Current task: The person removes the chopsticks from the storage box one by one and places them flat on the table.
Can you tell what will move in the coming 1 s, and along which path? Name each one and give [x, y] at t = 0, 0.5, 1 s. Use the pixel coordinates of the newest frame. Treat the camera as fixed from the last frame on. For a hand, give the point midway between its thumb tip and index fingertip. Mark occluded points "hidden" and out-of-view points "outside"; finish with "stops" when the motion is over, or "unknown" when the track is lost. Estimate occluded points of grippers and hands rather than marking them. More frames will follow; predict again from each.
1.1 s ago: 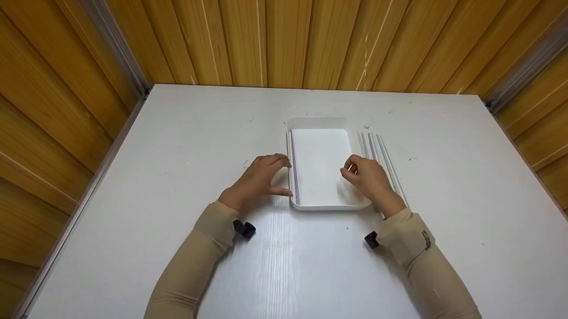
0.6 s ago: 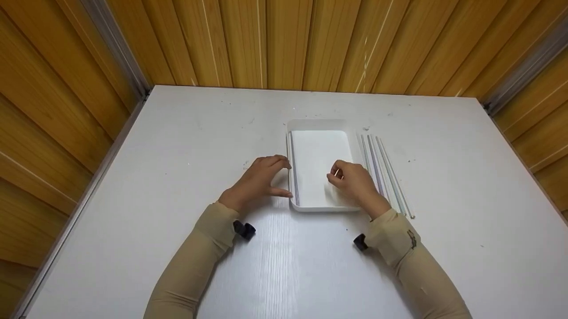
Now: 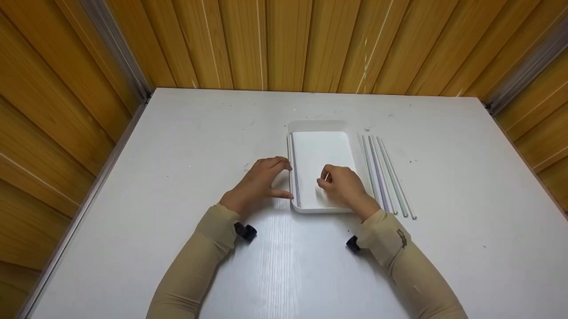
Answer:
right hand: [326, 185] [317, 187] [311, 189]

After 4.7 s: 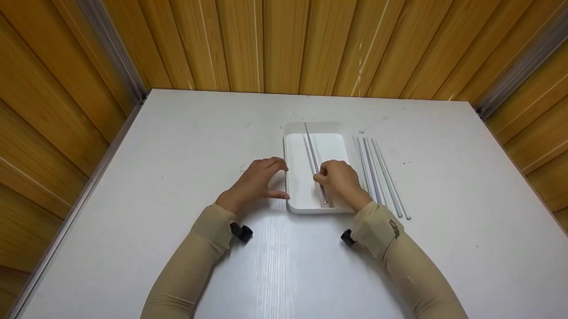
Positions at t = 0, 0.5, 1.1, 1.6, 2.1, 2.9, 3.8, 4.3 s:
lavender chopstick: hidden [322, 161] [332, 159] [340, 159] [346, 158] [356, 159] [371, 163] [384, 167]

